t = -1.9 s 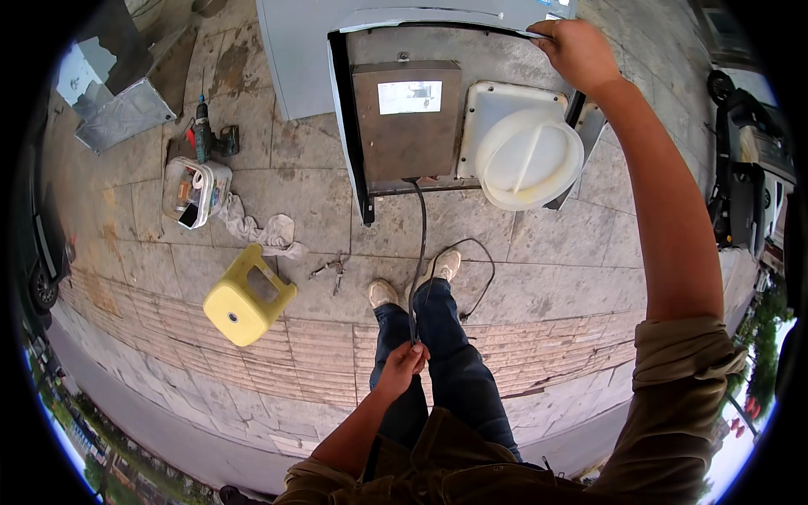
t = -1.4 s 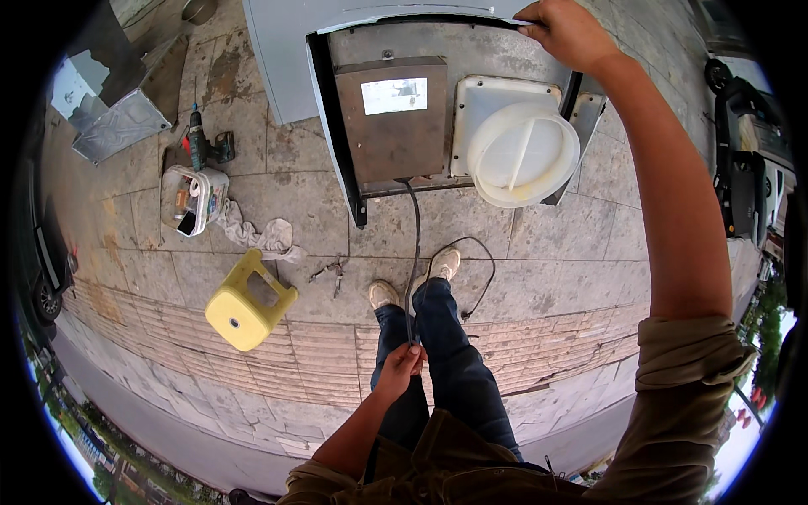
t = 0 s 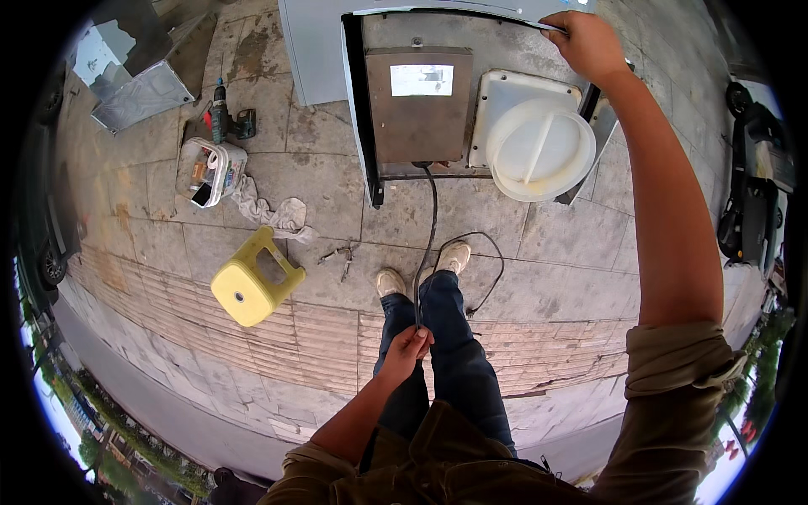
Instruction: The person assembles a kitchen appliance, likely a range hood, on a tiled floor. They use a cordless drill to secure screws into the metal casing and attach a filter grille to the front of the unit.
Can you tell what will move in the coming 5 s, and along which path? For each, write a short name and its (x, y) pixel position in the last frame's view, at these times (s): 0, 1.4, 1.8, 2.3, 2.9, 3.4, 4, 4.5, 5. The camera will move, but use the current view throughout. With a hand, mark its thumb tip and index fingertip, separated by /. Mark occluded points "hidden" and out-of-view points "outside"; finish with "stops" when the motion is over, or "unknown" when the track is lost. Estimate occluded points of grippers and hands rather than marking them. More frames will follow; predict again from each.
range hood: (448, 76) (459, 74) (455, 75) (456, 75) (459, 66) (459, 65) (464, 70) (463, 43) (470, 59)
black power cord: (424, 259) (393, 272) (394, 270) (393, 270) (399, 265) (391, 268) (353, 308) (306, 235) (306, 235)
left hand: (422, 331)/(430, 343) (360, 336)/(356, 338) (365, 336)/(361, 338) (364, 337)/(359, 339) (365, 332)/(361, 331) (363, 336)/(358, 334) (305, 365)/(294, 352) (348, 274)/(345, 248) (392, 195)/(395, 196)
right hand: (556, 34)/(553, 22) (553, 39)/(552, 31) (548, 41)/(550, 32) (549, 38)/(551, 31) (544, 44)/(546, 33) (547, 45)/(546, 34) (554, 43)/(553, 35) (561, 73)/(554, 49) (553, 77)/(538, 53)

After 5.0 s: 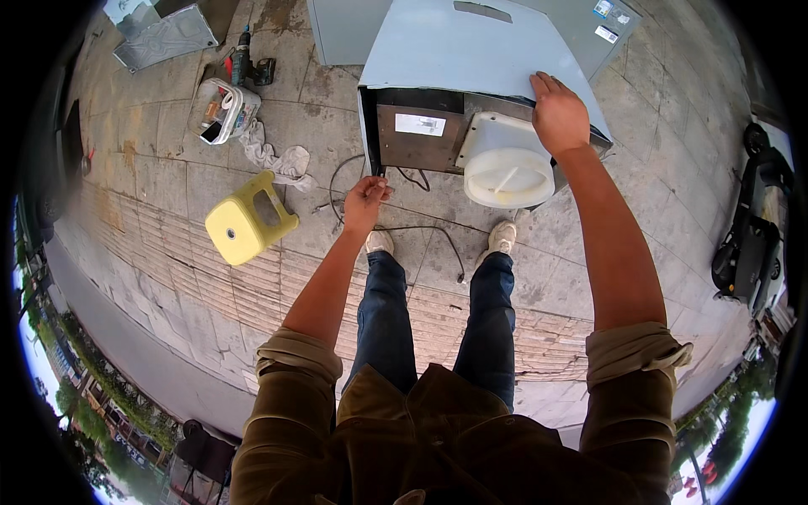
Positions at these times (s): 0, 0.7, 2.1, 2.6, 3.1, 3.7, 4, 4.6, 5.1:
range hood: (473, 66) (468, 72) (457, 117) stops
black power cord: (379, 227) (393, 225) (354, 278) stops
left hand: (383, 182)/(386, 181) (381, 247)/(377, 254) (343, 314)/(336, 300) (446, 219)/(451, 188) (451, 211)/(457, 184) (451, 212)/(455, 189) (452, 214)/(457, 192) (340, 332)/(334, 315) (395, 409)/(386, 399)
right hand: (545, 103)/(537, 77) (526, 124)/(512, 97) (539, 303)/(555, 283) (547, 347)/(560, 333) (547, 357)/(555, 349) (547, 360)/(556, 346) (546, 357)/(554, 348) (581, 312)/(591, 292) (642, 271)/(651, 247)

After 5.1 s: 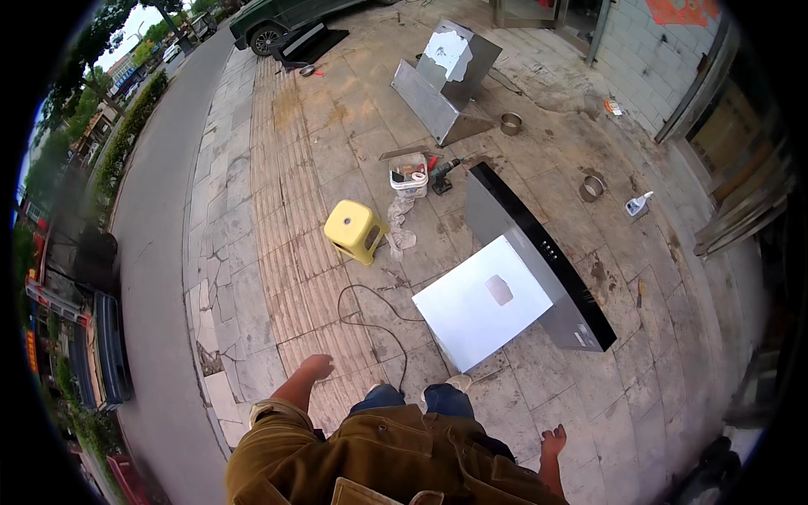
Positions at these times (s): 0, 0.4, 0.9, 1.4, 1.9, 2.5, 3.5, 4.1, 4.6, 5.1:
left hand: (334, 366)/(333, 359) (317, 389)/(318, 382) (298, 407)/(299, 401) (401, 412)/(398, 402) (506, 391)/(502, 383) (618, 313)/(613, 309) (607, 273)/(599, 275) (574, 190)/(567, 195) (468, 139)/(464, 145) (423, 158)/(423, 167)
right hand: (548, 435)/(563, 425) (521, 481)/(535, 473) (507, 492)/(524, 482) outside outside/(612, 502) (638, 489)/(640, 486) (695, 217)/(692, 209) (650, 142)/(646, 139) (614, 109)/(612, 109) (618, 109)/(620, 113)

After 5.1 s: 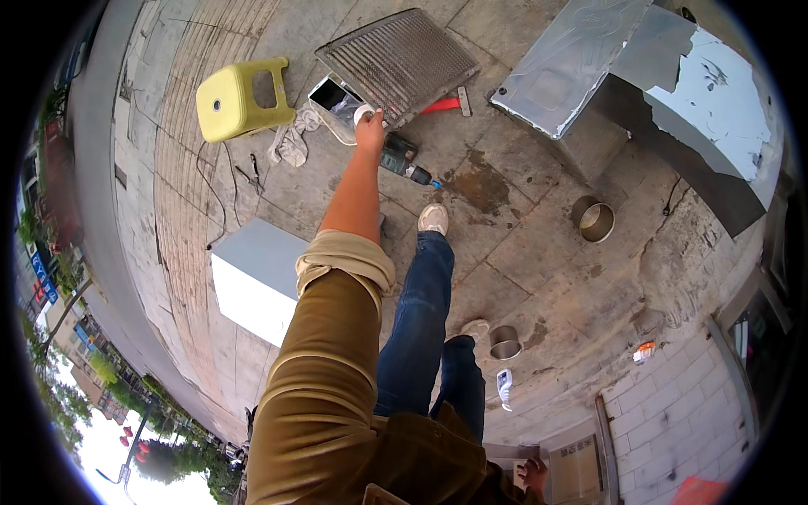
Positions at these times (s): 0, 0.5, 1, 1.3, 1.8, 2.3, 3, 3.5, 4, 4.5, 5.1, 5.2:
metal filter grille: (399, 63) (403, 62) (484, 301) (496, 344) (440, 348) (410, 361) (395, 352) (370, 323) (346, 340) (335, 345) (333, 347) (334, 331)
left hand: (378, 112)/(373, 116) (395, 93)/(394, 90) (458, 362)/(459, 347) (466, 411)/(467, 402) (404, 406)/(396, 397) (433, 398)/(414, 382) (391, 359)/(394, 346) (356, 348)/(356, 332) (343, 347)/(340, 342) (333, 347)/(329, 343) (337, 346)/(334, 344) (353, 342)/(352, 338)
right hand: (531, 465)/(535, 458) (544, 456)/(544, 451) (625, 336)/(612, 312) (589, 331)/(584, 314) (472, 368)/(476, 353) (440, 376)/(445, 367) (436, 374)/(420, 367) (414, 277)/(425, 259) (371, 301)/(371, 295) (351, 297)/(349, 291) (345, 298)/(344, 292) (344, 299)/(344, 293)

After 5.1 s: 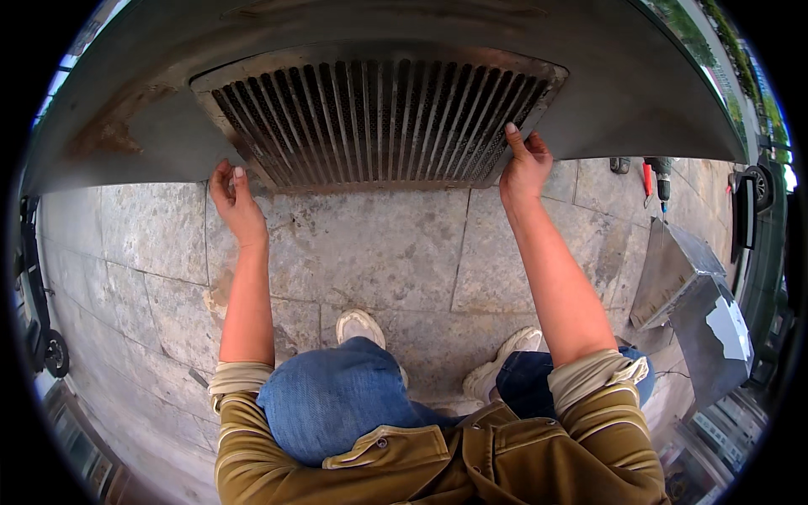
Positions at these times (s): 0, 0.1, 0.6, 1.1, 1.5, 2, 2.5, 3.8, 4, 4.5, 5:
metal filter grille: (379, 120) (369, 122) (333, 128) (337, 104) (364, 99) (381, 96) (367, 98) (448, 100) stops
left hand: (242, 171)/(233, 163) (264, 208)/(261, 203) (337, 174)/(344, 174) (343, 151)/(348, 152) (339, 141)/(343, 145) (335, 138)/(340, 137) (347, 127)/(353, 121) (602, 194)/(596, 188) (586, 235)/(582, 229) (557, 281)/(555, 275) (608, 250)/(605, 241)
right hand: (510, 126)/(519, 122) (507, 124)/(516, 120) (510, 121)/(519, 138) (507, 162)/(513, 154) (578, 233)/(579, 215) (634, 262)/(637, 242) (634, 254)/(638, 233) (595, 348)/(599, 341) (641, 324)/(646, 319) (683, 321)/(685, 317) (683, 334)/(684, 330)

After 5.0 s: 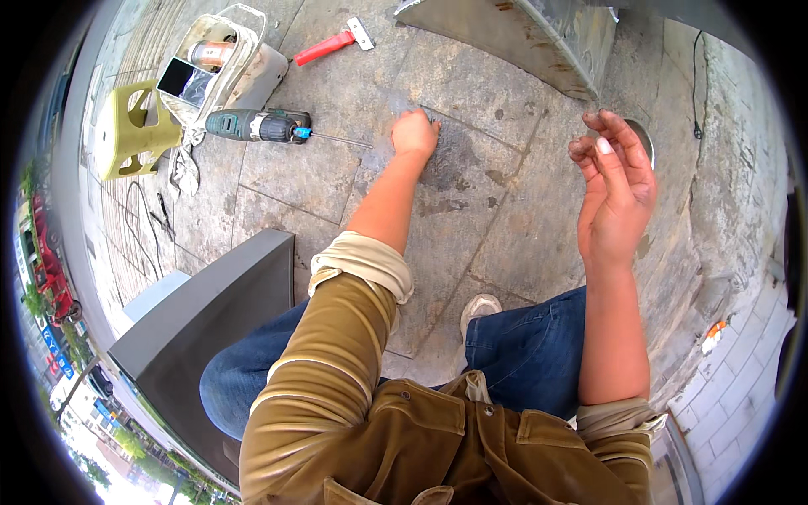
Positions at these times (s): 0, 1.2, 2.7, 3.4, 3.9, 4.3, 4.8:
teal cordless drill: (256, 125) (255, 148) (352, 399) (395, 383) (397, 376) (388, 374) (378, 367)
small screws: hidden hidden (328, 387) (311, 354) (310, 349) (309, 343) (309, 330)
left hand: (436, 125)/(423, 126) (275, 146)/(264, 132) (323, 378)/(334, 374) (300, 346)/(305, 342) (302, 345)/(307, 341) (302, 338)/(306, 335) (304, 329)/(306, 326)
right hand: (604, 142)/(602, 115) (302, 211)/(288, 206) (368, 398)/(348, 383) (404, 392)/(402, 374) (404, 387)/(402, 376) (394, 383)/(393, 376) (385, 374)/(384, 374)

